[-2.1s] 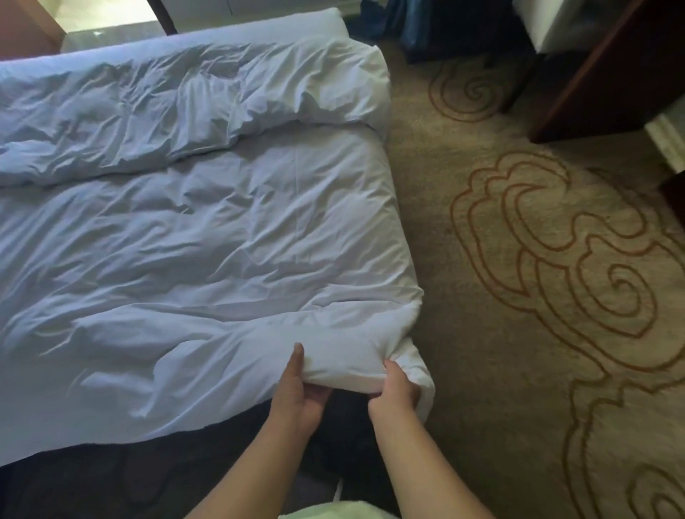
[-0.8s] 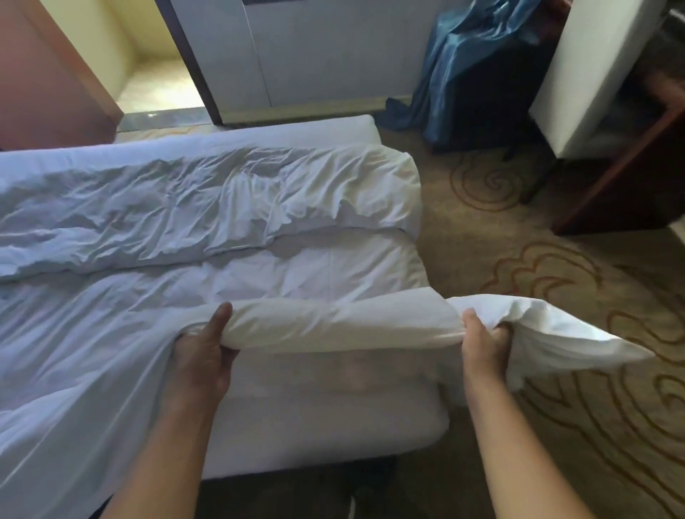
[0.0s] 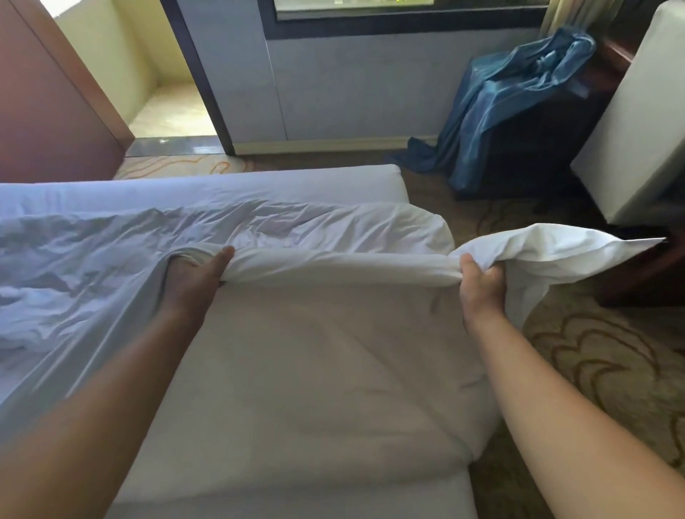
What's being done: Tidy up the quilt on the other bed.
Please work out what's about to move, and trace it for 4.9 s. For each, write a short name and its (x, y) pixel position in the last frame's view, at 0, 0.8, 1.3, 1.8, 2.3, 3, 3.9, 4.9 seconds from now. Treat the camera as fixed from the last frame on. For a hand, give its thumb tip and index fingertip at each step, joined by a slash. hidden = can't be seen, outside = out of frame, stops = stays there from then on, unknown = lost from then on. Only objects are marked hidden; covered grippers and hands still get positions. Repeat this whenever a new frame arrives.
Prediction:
white quilt: (236, 321) (286, 292) (318, 288) (310, 278) (291, 304) (240, 312) (243, 340) (89, 403)
left hand: (234, 244)/(232, 259) (265, 196)/(259, 198) (304, 250)/(289, 235) (305, 253)/(290, 238) (269, 368)/(256, 347) (213, 464)/(203, 464) (193, 493)/(194, 509) outside
right hand: (464, 253)/(476, 248) (401, 183)/(413, 186) (370, 237)/(385, 223) (362, 242)/(381, 233) (406, 343)/(420, 322) (398, 425)/(424, 426) (399, 446)/(411, 442) outside

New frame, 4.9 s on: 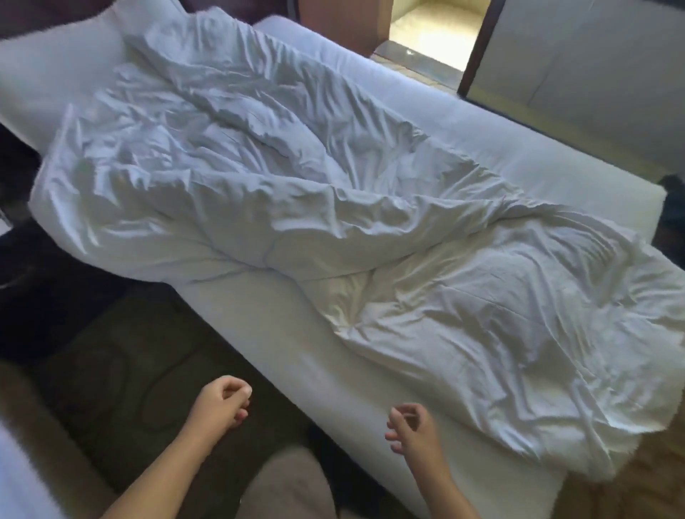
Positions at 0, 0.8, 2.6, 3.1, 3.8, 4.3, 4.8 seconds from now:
white quilt: (321, 230) (321, 230) (244, 194) (221, 156) (218, 140) (220, 138) (255, 140)
left hand: (246, 393)/(249, 395) outside (59, 220)/(66, 226) outside outside outside outside
right hand: (391, 415)/(395, 417) (186, 381)/(185, 391) (100, 222)/(116, 238) outside/(6, 175) outside/(6, 81) (43, 36)/(97, 82) (177, 23)/(196, 31)

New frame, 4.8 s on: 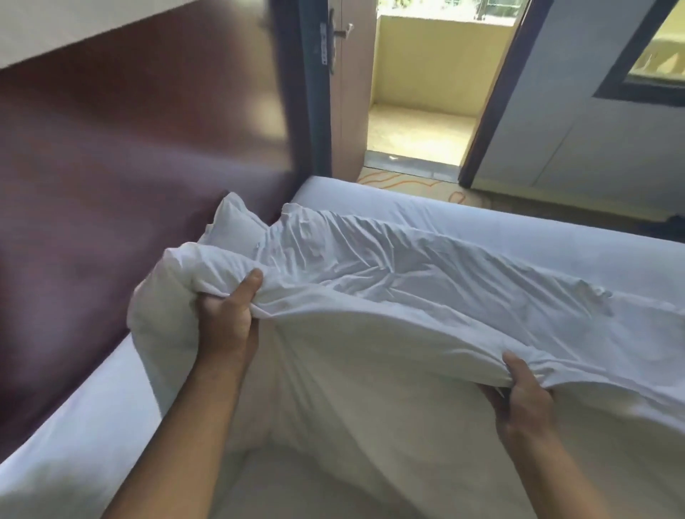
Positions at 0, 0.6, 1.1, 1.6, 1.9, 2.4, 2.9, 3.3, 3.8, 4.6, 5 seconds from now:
white quilt: (428, 364) (405, 296) (389, 295) (372, 286) (378, 289) (385, 293) (394, 313) (422, 331) (417, 335) (399, 355) (390, 422)
left hand: (264, 272)/(256, 262) (361, 230)/(340, 211) (360, 267)/(352, 250) (331, 230)/(329, 211) (327, 240)/(323, 223) (353, 275)/(350, 265) (338, 286)/(332, 275) (275, 315)/(270, 296) (306, 372)/(306, 389) (248, 357)/(254, 358) (196, 474)/(212, 480)
right hand: (499, 354)/(502, 342) (447, 235)/(452, 242) (422, 270)/(437, 256) (424, 269)/(437, 257) (425, 270)/(438, 257) (428, 268)/(440, 254) (421, 287)/(430, 283) (409, 385)/(421, 368) (433, 432)/(429, 439) (413, 429)/(420, 429) outside

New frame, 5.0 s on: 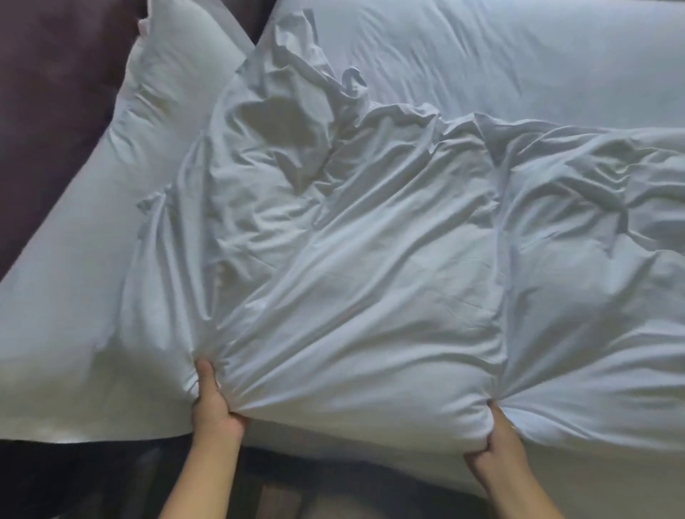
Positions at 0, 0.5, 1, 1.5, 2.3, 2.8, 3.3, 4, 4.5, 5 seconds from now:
white quilt: (449, 278) (493, 282) (628, 286) (662, 298) (653, 284) (644, 279) (605, 255) (632, 269) (664, 296) outside
left hand: (208, 354)/(231, 357) (283, 383)/(293, 376) (571, 399)/(536, 397) outside outside outside/(673, 183) (661, 142)/(632, 137) outside/(677, 196) outside outside
right hand: (476, 393)/(465, 389) (488, 401)/(481, 412) outside outside outside outside outside outside outside outside

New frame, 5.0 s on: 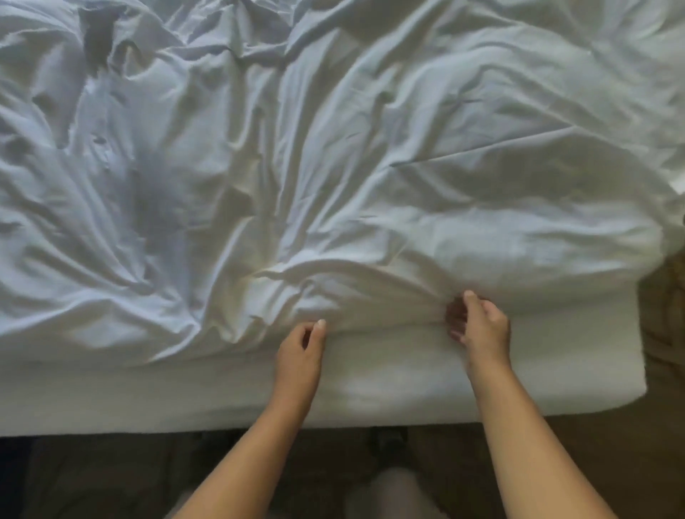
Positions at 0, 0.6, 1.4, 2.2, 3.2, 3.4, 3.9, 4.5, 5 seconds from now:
white quilt: (278, 171) (370, 166) (417, 215) (299, 207) (471, 219) stops
left hand: (322, 318)/(326, 342) (403, 268)/(408, 268) (364, 338)/(367, 336) (309, 351)/(299, 364) outside outside outside outside outside
right hand: (464, 295)/(453, 305) (589, 243)/(584, 249) (577, 378)/(609, 382) (440, 344)/(452, 303) outside outside outside outside outside

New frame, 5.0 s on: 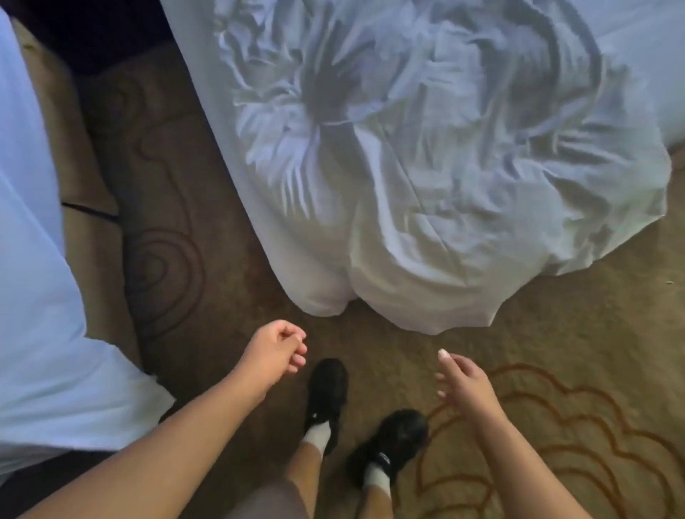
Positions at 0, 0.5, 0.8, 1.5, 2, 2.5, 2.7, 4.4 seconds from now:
white quilt: (428, 128) (404, 183) (400, 195) (388, 166) (424, 127) (485, 150) (473, 155) hidden
left hand: (298, 340)/(305, 340) (346, 226)/(336, 234) (316, 263)/(313, 259) (355, 340)/(342, 355) (367, 378)/(365, 370) (387, 363)/(370, 375) (371, 355)/(346, 373) outside
right hand: (436, 348)/(437, 357) (414, 307)/(438, 292) (399, 356)/(394, 354) (358, 372)/(354, 380) (442, 284)/(470, 247) (615, 205)/(651, 187) (606, 183)/(592, 188) unknown

